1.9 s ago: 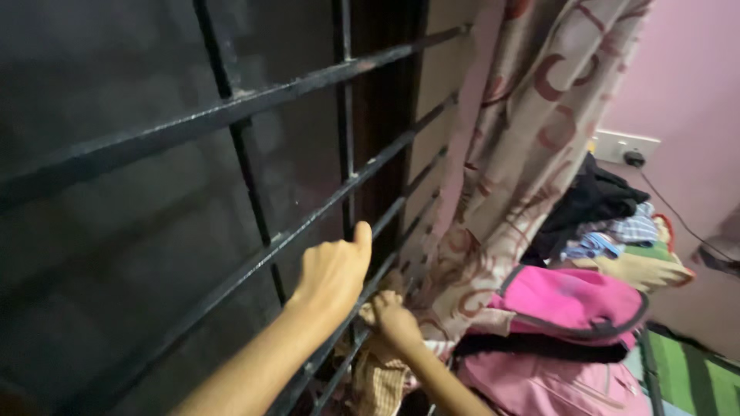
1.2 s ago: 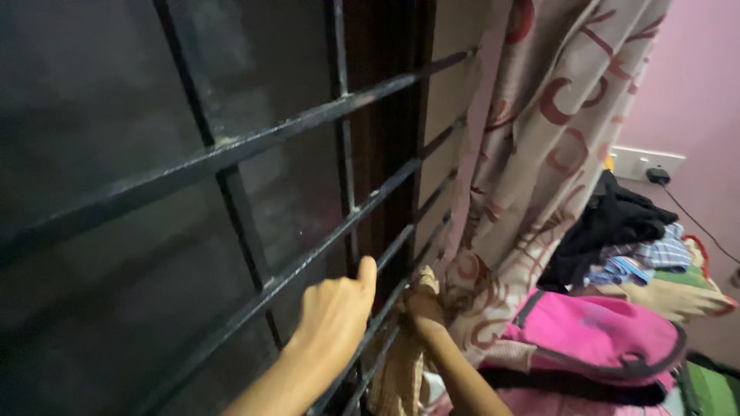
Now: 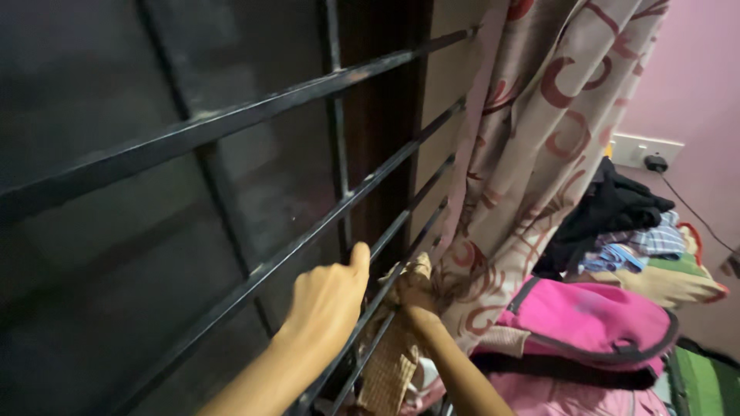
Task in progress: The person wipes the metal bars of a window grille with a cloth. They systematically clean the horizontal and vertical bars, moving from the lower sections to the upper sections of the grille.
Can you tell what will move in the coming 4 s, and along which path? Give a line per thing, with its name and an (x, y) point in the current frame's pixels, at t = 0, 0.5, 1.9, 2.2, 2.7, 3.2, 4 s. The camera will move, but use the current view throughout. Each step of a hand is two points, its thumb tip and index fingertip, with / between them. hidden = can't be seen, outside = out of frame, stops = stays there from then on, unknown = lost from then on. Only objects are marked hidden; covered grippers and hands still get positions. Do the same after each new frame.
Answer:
beige checked cloth: (393, 337) (389, 322) (375, 322) (396, 297) (348, 375) (378, 320) (347, 363)
left hand: (347, 280)/(352, 259) (344, 281)/(350, 251) (336, 288)/(340, 262) (327, 295)/(338, 260) (345, 275)/(349, 253) stops
right hand: (397, 275)/(400, 273) (397, 285)/(396, 279) (375, 322)/(379, 316) (393, 298)/(400, 281) (348, 387)/(355, 363) (372, 339)/(374, 314) (351, 365)/(356, 354)

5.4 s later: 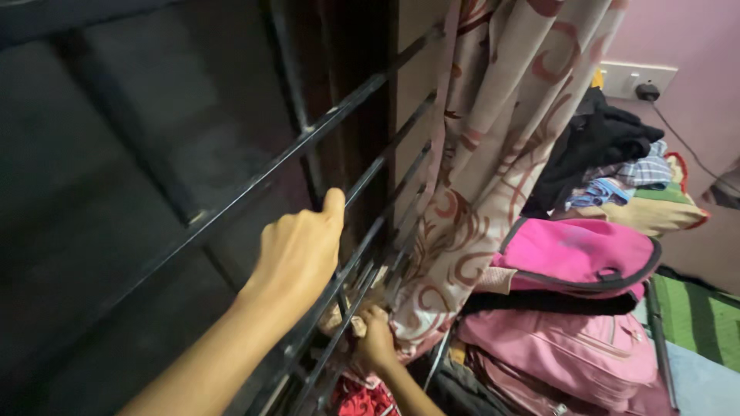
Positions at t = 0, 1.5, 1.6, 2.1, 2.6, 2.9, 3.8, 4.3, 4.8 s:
beige checked cloth: (347, 321) hidden hidden outside outside outside outside outside outside
left hand: (328, 228)/(327, 214) outside unknown
right hand: (356, 335)/(357, 314) (388, 133)/(384, 106) (411, 93)/(409, 63) outside outside outside outside outside unknown

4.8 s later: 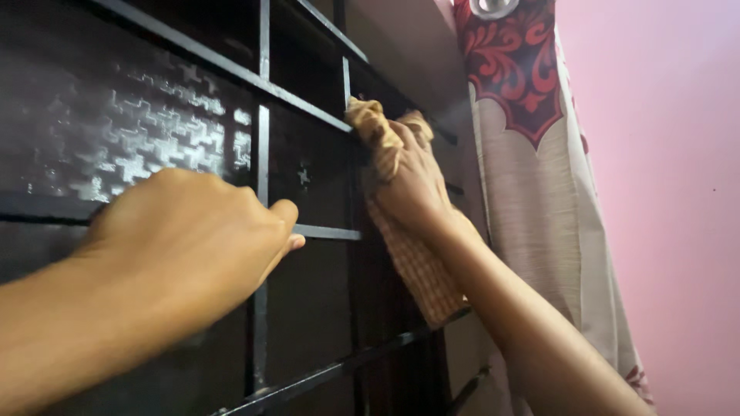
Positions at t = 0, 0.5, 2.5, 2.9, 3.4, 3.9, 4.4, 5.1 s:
beige checked cloth: (407, 220) (456, 229) hidden (410, 282) (382, 256) (348, 276) (305, 161) (281, 167)
left hand: (282, 255)/(241, 231) (273, 243)/(217, 236) unknown
right hand: (381, 173)/(375, 136) (428, 213)/(438, 197) unknown

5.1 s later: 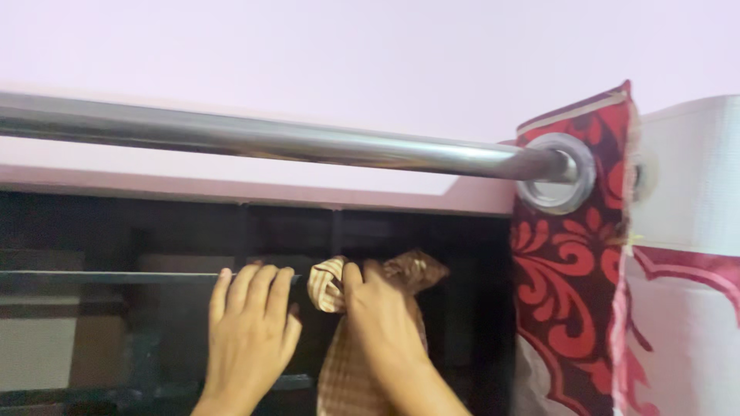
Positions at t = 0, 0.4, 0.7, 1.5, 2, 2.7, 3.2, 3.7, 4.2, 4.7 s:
beige checked cloth: (353, 324) (511, 361) (471, 334) (546, 363) (370, 341) (546, 366) (553, 366) (553, 359) (555, 352) (420, 306)
left hand: (295, 311)/(285, 272) (292, 307)/(282, 272) (294, 306)/(283, 272) (294, 305)/(285, 271) (292, 304)/(283, 271) (287, 306)/(275, 271) (283, 309)/(269, 274) (268, 314)/(255, 277) (248, 323)/(224, 285) (281, 318)/(266, 281)
right hand: (368, 298)/(363, 286) (524, 287)/(517, 277) (443, 282)/(438, 271) (537, 289)/(532, 268) (372, 300)/(358, 265) (567, 296)/(557, 277) (574, 289)/(565, 269) (582, 307)/(564, 269) (585, 315)/(576, 287) (398, 300)/(402, 291)

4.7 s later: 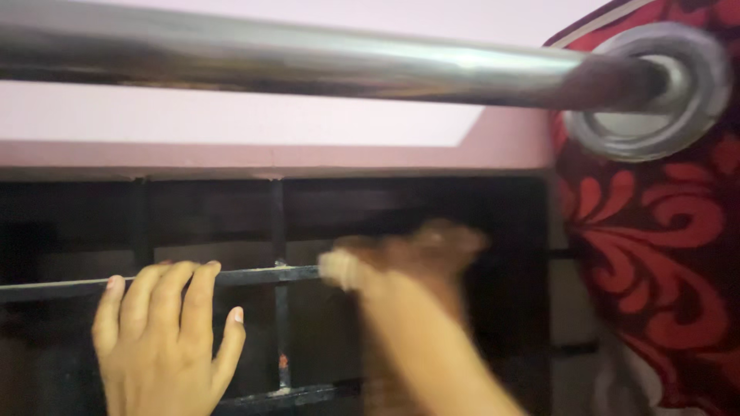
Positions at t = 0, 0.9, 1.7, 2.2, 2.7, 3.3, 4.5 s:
beige checked cloth: (405, 283) (566, 283) (564, 274) (573, 290) (370, 291) (563, 348) (353, 379)
left hand: (233, 312)/(208, 269) (202, 316)/(161, 267) (204, 315)/(156, 266) (227, 316)/(191, 267) (247, 309)/(224, 266) (251, 304)/(233, 261) (269, 317)/(266, 296)
right hand: (378, 278)/(383, 268) (549, 254)/(553, 245) (512, 236)/(515, 226) (559, 256)/(563, 246) (329, 284)/(333, 271) (555, 256)/(563, 236) (389, 266)/(398, 273)

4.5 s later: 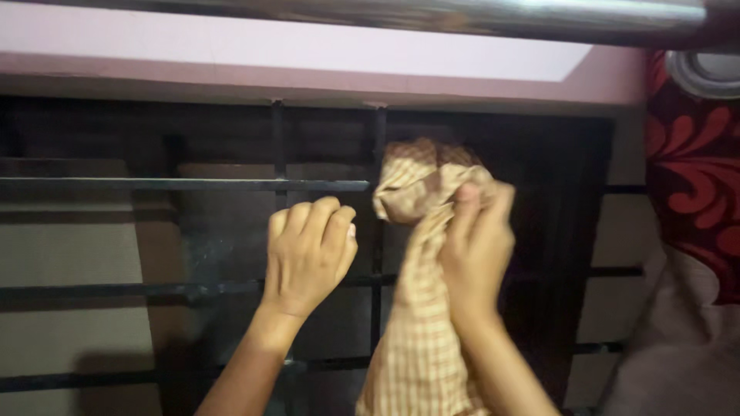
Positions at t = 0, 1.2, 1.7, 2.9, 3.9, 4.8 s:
beige checked cloth: (419, 277) (567, 355) (396, 347) (582, 354) (569, 350) (589, 354)
left hand: (349, 228)/(347, 211) (354, 260)/(330, 281) stops
right hand: (456, 191)/(460, 199) (571, 270)/(558, 248) (422, 279)/(419, 263) (584, 275)/(572, 259) (567, 270)/(565, 258) (583, 280)/(587, 265)

